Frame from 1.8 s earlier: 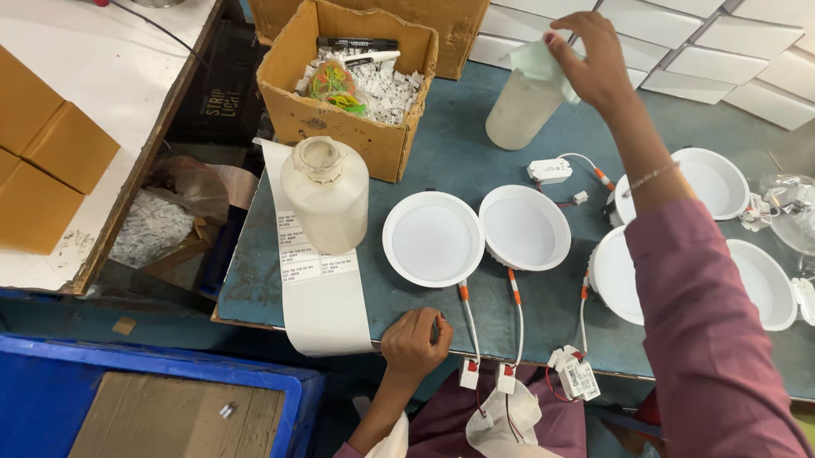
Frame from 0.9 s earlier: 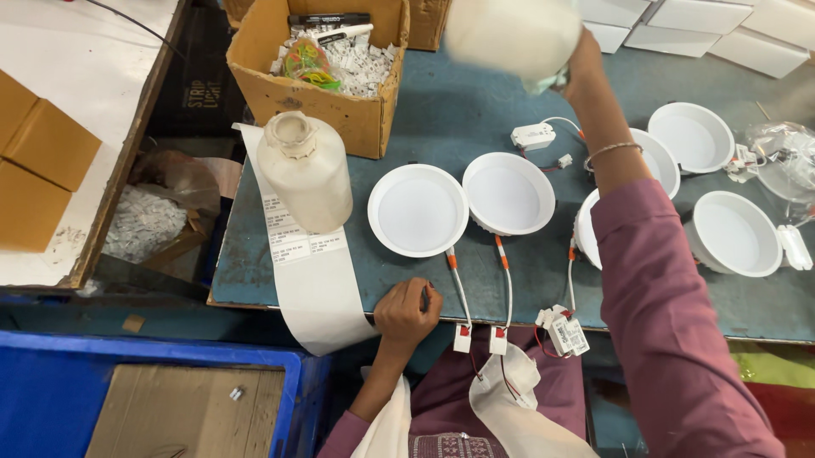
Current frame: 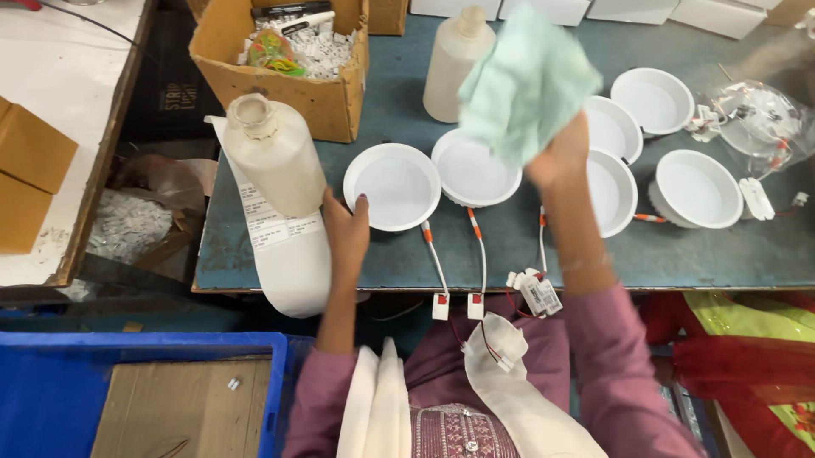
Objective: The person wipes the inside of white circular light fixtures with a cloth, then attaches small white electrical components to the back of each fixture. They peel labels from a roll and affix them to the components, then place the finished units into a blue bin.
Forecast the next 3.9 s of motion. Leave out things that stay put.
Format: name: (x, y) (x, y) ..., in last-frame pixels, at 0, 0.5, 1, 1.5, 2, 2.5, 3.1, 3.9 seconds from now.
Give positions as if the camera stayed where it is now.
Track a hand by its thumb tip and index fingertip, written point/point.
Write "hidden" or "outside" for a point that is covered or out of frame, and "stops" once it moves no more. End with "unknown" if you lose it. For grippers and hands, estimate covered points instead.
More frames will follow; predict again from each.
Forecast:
mint green cloth: (526, 87) (445, 183) (439, 208) (455, 239) (457, 245) (444, 270) (475, 192) (413, 284)
white round light fixture: (392, 187) (407, 228) (424, 240) (433, 241) (432, 235) (439, 243) (434, 238) (442, 241)
left hand: (362, 197)/(339, 185) (373, 203)/(386, 204) (395, 223)/(406, 197) (408, 210)/(417, 197) (415, 194)/(421, 186) (420, 202)/(425, 194) (402, 209)/(408, 200) (417, 202)/(426, 197)
right hand: (560, 82)/(531, 64) (452, 203)/(464, 179) (437, 248)/(439, 236) (457, 259)/(457, 245) (478, 275)/(468, 266) (453, 310)/(448, 305) (441, 216)/(448, 204) (402, 297)/(416, 303)

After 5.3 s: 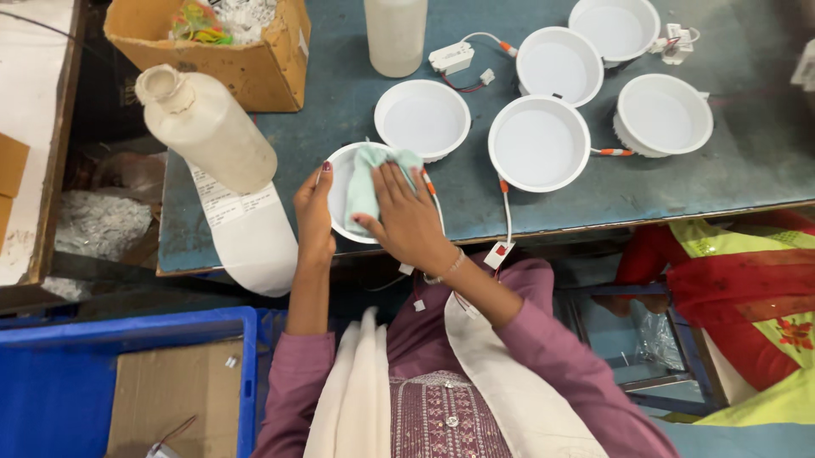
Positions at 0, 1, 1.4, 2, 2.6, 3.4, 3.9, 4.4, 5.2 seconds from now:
mint green cloth: (372, 178) (562, 141) (565, 131) (560, 125) (514, 145) (521, 110) (497, 116) (583, 153) (552, 176)
white round light fixture: (539, 144) (561, 150) (552, 146) (533, 153) (532, 141) (535, 149) stops
left hand: (326, 167)/(340, 164) (508, 110)/(523, 120) (518, 120)/(533, 110) (500, 121)/(519, 122) (489, 122)/(506, 121) (476, 127)/(492, 117) (483, 120)/(496, 112) (498, 152)/(510, 116) (494, 154)/(509, 121)
right hand: (355, 216)/(375, 165) (541, 176)/(568, 145) (517, 154)/(542, 122) (562, 176)/(559, 146) (483, 191)/(499, 207) (494, 161)/(498, 126) (492, 168)/(483, 144) (555, 177)/(557, 177) (535, 204)/(553, 182)

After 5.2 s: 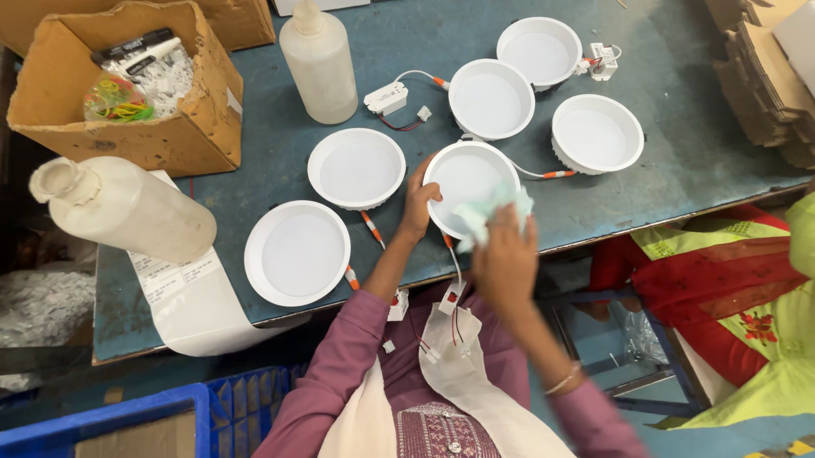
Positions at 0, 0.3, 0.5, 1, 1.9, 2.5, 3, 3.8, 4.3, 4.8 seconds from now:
mint green cloth: (490, 211) (436, 214) (494, 213) (466, 221) (440, 227) (439, 165) (506, 232) (359, 184) (383, 243) (368, 220)
white round light fixture: (357, 168) (357, 168) (357, 168) (357, 168) (357, 168) (357, 168) (357, 168) (357, 168) (387, 226) (390, 238)
left hand: (435, 192)/(446, 157) (436, 182)/(443, 157) (437, 175)/(441, 156) (434, 168)/(444, 158) (436, 166)/(448, 159) (439, 166)/(444, 154) (442, 165)/(441, 160) (372, 277)/(379, 263) (302, 255)/(329, 214) (342, 274)/(337, 221)
right hand: (479, 240)/(492, 217) (427, 239)/(437, 206) (499, 245)/(483, 212) (457, 249)/(453, 221) (442, 249)/(447, 248) (439, 190)/(449, 188) (522, 225)/(514, 208) (368, 226)/(359, 215) (395, 296)/(390, 281) (360, 263)/(359, 235)

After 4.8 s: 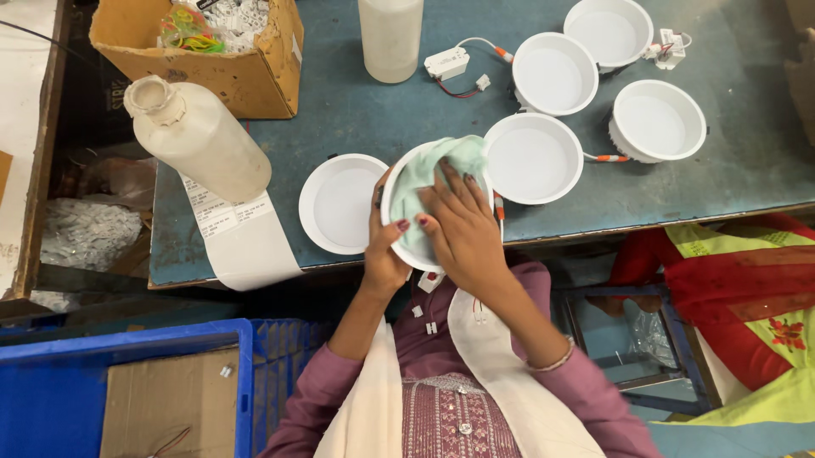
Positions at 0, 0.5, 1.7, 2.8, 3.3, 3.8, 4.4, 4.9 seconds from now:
mint green cloth: (436, 176) (396, 257) (416, 246) (436, 172) (493, 223) (428, 178) (444, 233) (462, 188)
white round light fixture: (436, 206) (442, 219) (436, 203) (454, 242) (441, 226) (455, 212) (443, 206) (444, 218)
left hand: (398, 228)/(396, 178) (398, 218)/(402, 179) (395, 198)/(405, 164) (429, 222)/(433, 184) (410, 216)/(415, 179) (376, 180)/(410, 163) (405, 183)/(417, 159) (408, 198)/(427, 163)
right hand: (423, 217)/(423, 190) (417, 257)/(411, 237) (433, 293)/(417, 253) (470, 196)/(449, 168) (491, 227)/(498, 214) (390, 246)/(404, 188) (471, 279)/(453, 268) (525, 206)/(477, 180)

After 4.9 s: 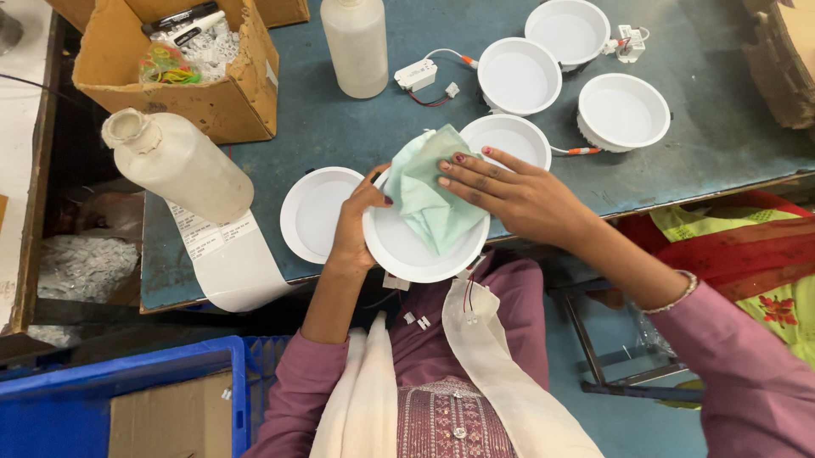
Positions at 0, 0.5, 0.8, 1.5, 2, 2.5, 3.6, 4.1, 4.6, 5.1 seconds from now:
mint green cloth: (433, 187) (381, 248) (400, 250) (401, 230) (457, 170) (404, 234) (514, 264) (481, 280) (454, 272) (421, 305)
white round light fixture: (425, 220) (415, 201) (405, 207) (440, 210) (443, 210) (440, 209) (498, 187) (446, 232) (440, 222) (430, 228)
left hand: (383, 201)/(401, 166) (369, 203)/(386, 162) (356, 201)/(371, 162) (401, 200)/(404, 191) (398, 180)/(410, 175) (391, 176)/(408, 171) (458, 304)/(466, 281) (385, 204)/(368, 207) (408, 90)/(405, 92) (421, 114)/(426, 117)
right hand: (495, 201)/(446, 178) (420, 292)/(387, 254) (447, 265)/(406, 247) (403, 291)/(399, 252) (400, 216)/(416, 186) (429, 279)/(422, 270) (496, 241)/(517, 202) (483, 244)/(479, 230) (469, 241)/(467, 231) (421, 271)/(419, 264)

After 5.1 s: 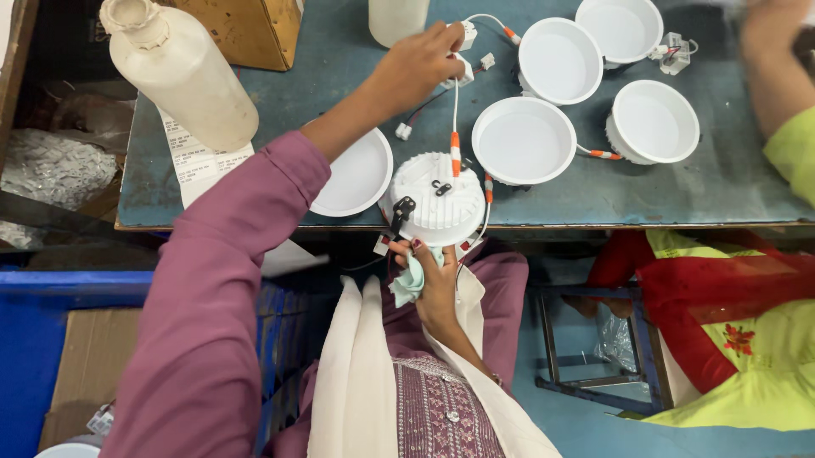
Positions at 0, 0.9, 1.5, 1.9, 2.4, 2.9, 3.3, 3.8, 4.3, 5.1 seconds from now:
mint green cloth: (413, 276) (510, 213) (385, 102) (340, 52) (361, 68) stops
white round light fixture: (437, 198) (423, 182) stops
small white printed label: hidden hidden hidden hidden hidden hidden hidden (206, 124) (293, 164) (482, 197)
left hand: (453, 72)/(458, 77) (348, 85)/(434, 90) (361, 208)/(381, 159) (199, 195)/(163, 193) (198, 155)/(205, 160) (195, 162)/(201, 156) (194, 162)/(195, 155) (186, 162)/(187, 157) (280, 172)/(295, 168) (418, 192)/(418, 168)
right hand: (419, 241)/(417, 234) (513, 231)/(526, 206) (404, 115)/(403, 115) (341, 52)/(342, 31) (210, 146)/(200, 139) (181, 155)/(177, 148) (178, 143)/(181, 143) (212, 110)/(210, 112) (305, 168)/(297, 155) (496, 199)/(493, 196)

